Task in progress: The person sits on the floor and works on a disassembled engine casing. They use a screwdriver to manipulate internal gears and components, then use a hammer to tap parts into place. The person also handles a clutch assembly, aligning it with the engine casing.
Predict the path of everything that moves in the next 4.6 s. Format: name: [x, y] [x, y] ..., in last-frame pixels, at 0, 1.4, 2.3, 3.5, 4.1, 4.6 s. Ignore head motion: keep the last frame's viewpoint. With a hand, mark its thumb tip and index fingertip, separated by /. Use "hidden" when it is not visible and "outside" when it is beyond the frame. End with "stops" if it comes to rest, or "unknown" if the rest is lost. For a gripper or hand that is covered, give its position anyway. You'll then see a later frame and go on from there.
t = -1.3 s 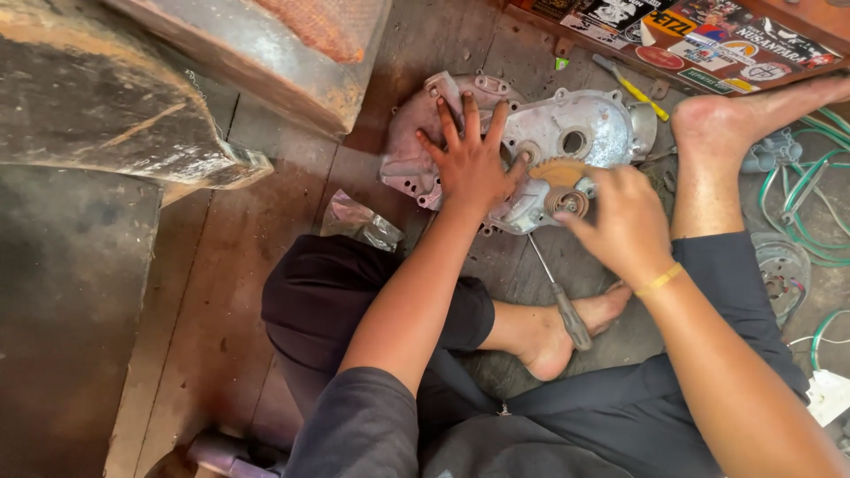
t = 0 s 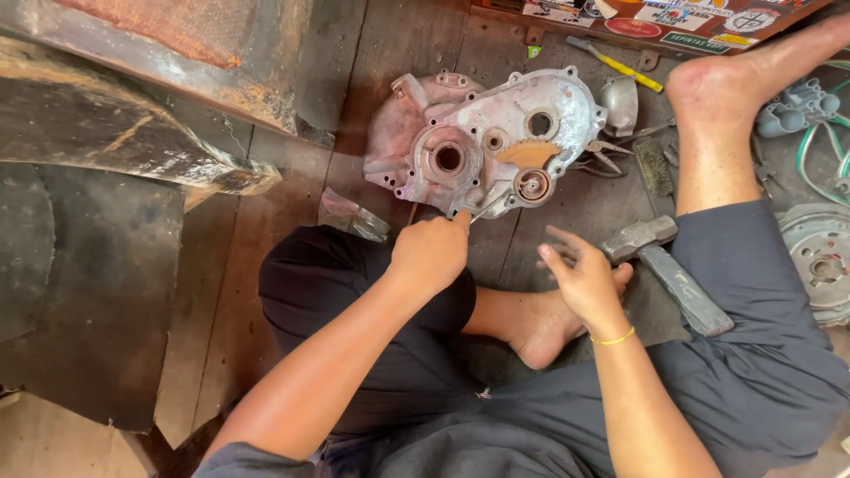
grey-handled flat screwdriver: [475, 218] [462, 209] [450, 208] stops
left hand: [453, 230]/[451, 235] [455, 213]/[444, 207] [444, 215]/[432, 197] [452, 206]/[440, 194] [452, 210]/[438, 200] [448, 209]/[432, 202]
right hand: [542, 249]/[547, 227] [613, 262]/[641, 227] [751, 183]/[753, 170] [722, 208]/[730, 193] [564, 145]/[586, 134] [567, 123]/[596, 132]

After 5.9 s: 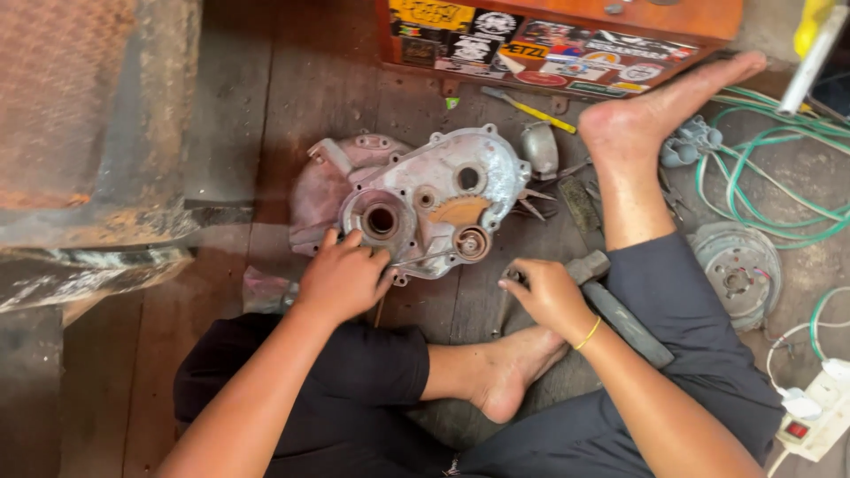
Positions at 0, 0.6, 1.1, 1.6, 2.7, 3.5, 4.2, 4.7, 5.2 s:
grey metal engine casing: [409, 203] [409, 203] [412, 185] [411, 179] [410, 183] [397, 184] [404, 185] stops
grey-handled flat screwdriver: [396, 267] [440, 281] [549, 228] [521, 201] hidden [537, 238] [558, 296] [564, 305] [581, 297]
small silver metal bushing: hidden hidden hidden hidden hidden [470, 164] [458, 145] [470, 33] outside
left hand: [394, 273]/[376, 268] [448, 311]/[438, 305] [474, 236]/[465, 181] [478, 237]/[460, 178] [487, 240]/[464, 183] [491, 237]/[459, 187] [443, 151]/[449, 143] [440, 41]/[439, 23] [451, 76]/[442, 16]
right hand: [509, 285]/[514, 272] [447, 363]/[457, 289] [588, 268]/[571, 230] [555, 219]/[555, 214] [491, 226]/[504, 231] [561, 276]/[550, 241] [566, 337]/[561, 299] [572, 347]/[568, 307] [574, 343]/[576, 307]

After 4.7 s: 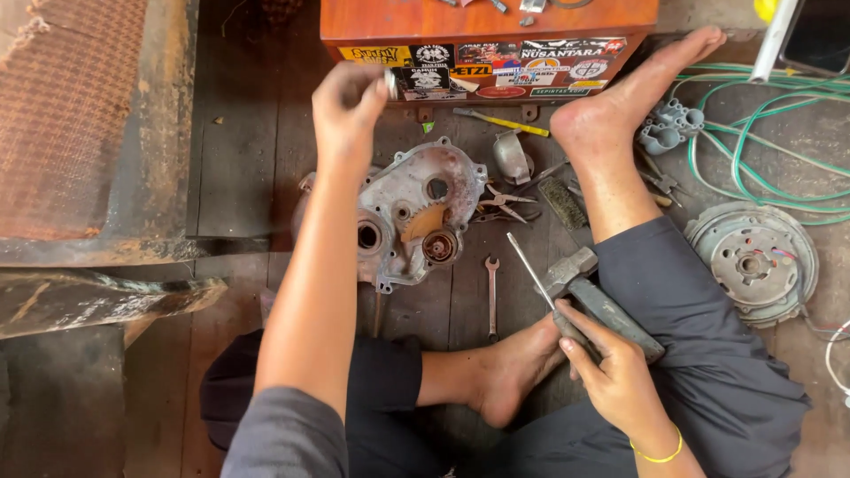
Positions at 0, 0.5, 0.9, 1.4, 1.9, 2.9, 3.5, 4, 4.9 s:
grey-handled flat screwdriver: [552, 308] [573, 299] [589, 281] [571, 292] [537, 320] [473, 247] [500, 311] [506, 290] [508, 294]
small silver metal bushing: [390, 85] [399, 12] [399, 12] [399, 12] hidden hidden hidden hidden hidden
left hand: [385, 93]/[382, 78] [401, 118]/[379, 73] [443, 308]/[429, 265] [442, 296]/[427, 260] [440, 276]/[421, 238] [454, 270]/[449, 231] [448, 269]/[444, 230] [447, 264]/[438, 223] [434, 254]/[439, 220]
right hand: [564, 349]/[557, 310] [570, 346]/[571, 309] [578, 312]/[583, 305] [569, 325]/[581, 305] [550, 363]/[543, 316] [470, 299]/[487, 298] [531, 348]/[509, 298] [534, 334]/[507, 286] [526, 334]/[501, 284]

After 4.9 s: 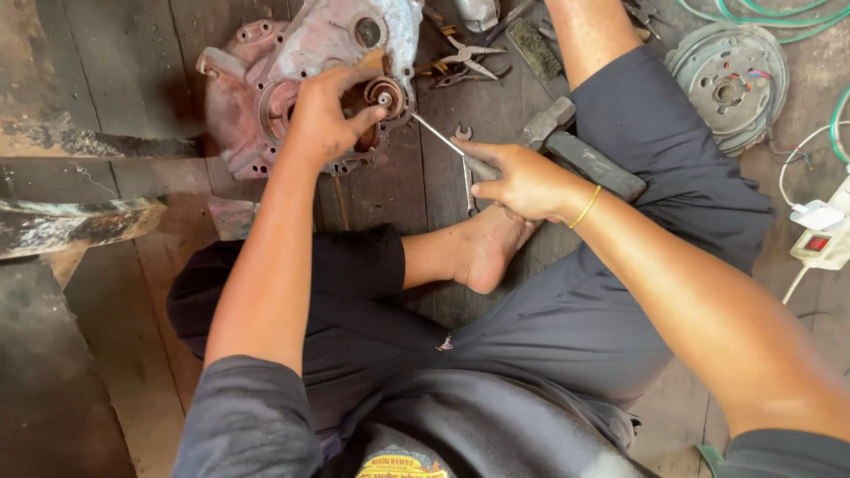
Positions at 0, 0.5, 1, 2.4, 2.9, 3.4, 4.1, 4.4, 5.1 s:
grey metal engine casing: [312, 82] [314, 91] [338, 108] [337, 111] [363, 96] [368, 94] [396, 86] [390, 68] [329, 68]
grey-handled flat screwdriver: [462, 154] [453, 157] [445, 144] [457, 204] [441, 203] [431, 201] [474, 156] [404, 91] [469, 108]
left hand: [377, 120]/[377, 75] [381, 131]/[383, 85] [408, 115]/[398, 83] [369, 130]/[379, 72] [347, 92]/[330, 65] [351, 76]/[349, 75] [327, 94]/[273, 53] [280, 103]/[231, 82] [296, 73]/[265, 40]
right hand: [484, 193]/[455, 146] [484, 200]/[456, 152] [474, 196]/[457, 146] [461, 244]/[461, 197] [450, 237]/[444, 195] [440, 234]/[432, 191] [454, 178]/[462, 152] [400, 132]/[397, 85] [443, 141]/[454, 108]

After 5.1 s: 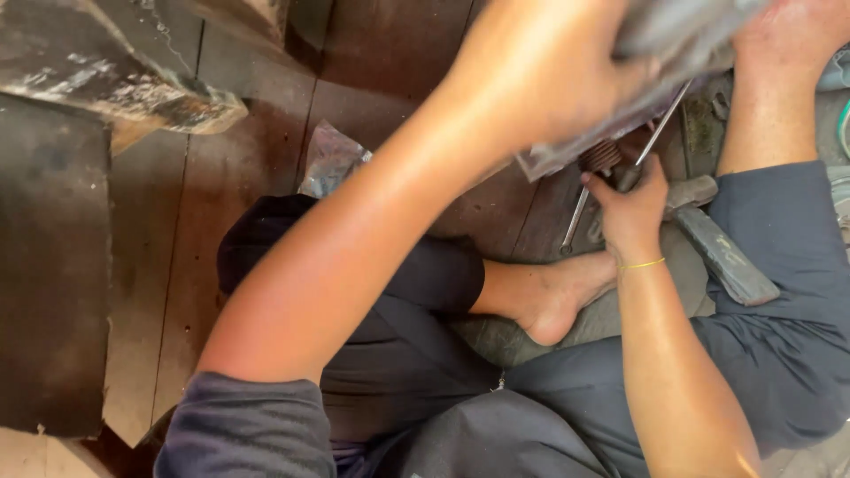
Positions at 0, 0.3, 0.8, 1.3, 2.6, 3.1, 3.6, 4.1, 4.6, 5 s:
grey metal engine casing: [637, 73] [635, 62] [650, 100] [664, 126] hidden hidden [685, 133] [674, 140] [674, 149] [680, 149]
grey-handled flat screwdriver: [640, 162] [630, 176] [633, 254] [643, 245] hidden [674, 205] [666, 204] [659, 211] [650, 220] [635, 235]
left hand: [637, 66]/[631, 10] [578, 126]/[629, 9] [564, 165]/[588, 84] [584, 189]/[564, 117] unknown
right hand: [590, 181]/[622, 154] [586, 194]/[609, 164] [621, 271]/[621, 239] [639, 271]/[636, 220] [650, 206]/[659, 209] [698, 223]/[726, 215] [682, 213]/[703, 217] [667, 224]/[690, 216] [660, 229]/[674, 242] [628, 278]/[636, 230]

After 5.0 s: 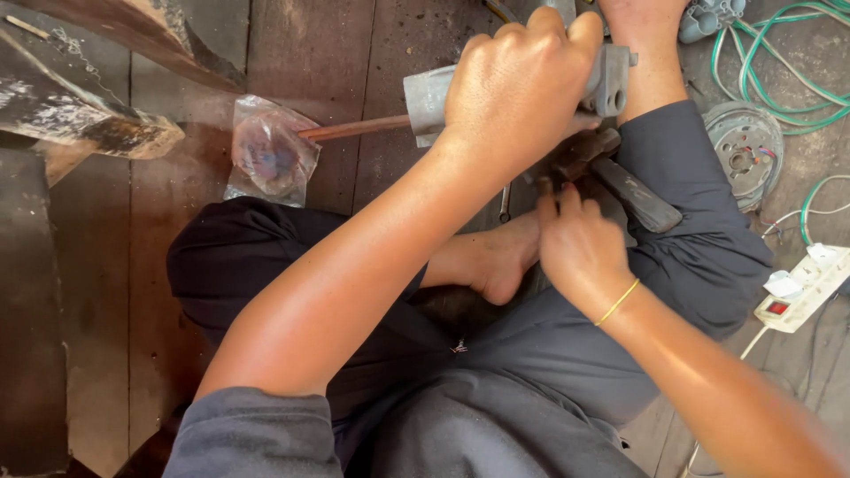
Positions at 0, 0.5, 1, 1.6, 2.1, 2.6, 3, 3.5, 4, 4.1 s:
grey metal engine casing: [545, 86] [539, 89] [528, 73] [514, 78] [513, 82] [505, 68] [503, 68] [496, 83] [497, 96] [503, 102]
grey-handled flat screwdriver: [551, 183] [554, 191] [557, 166] [561, 130] [579, 149] [590, 142] [603, 93] [611, 85] [585, 108] [579, 105]
left hand: [550, 60]/[554, 52] [559, 77]/[554, 25] [582, 86]/[565, 23] [550, 89]/[521, 5] [525, 91]/[474, 23] [499, 83]/[435, 30] [496, 88]/[443, 31] [485, 75]/[422, 37] [483, 111]/[420, 68] [485, 116]/[427, 78]
right hand: [554, 223]/[551, 179] [554, 215]/[544, 179] [513, 162]/[517, 142] [551, 135]/[581, 109] [623, 145]/[648, 136] [614, 163]/[629, 138] [611, 102]/[632, 75] [650, 71]/[662, 60] [604, 114]/[621, 90] [606, 97]/[618, 91]

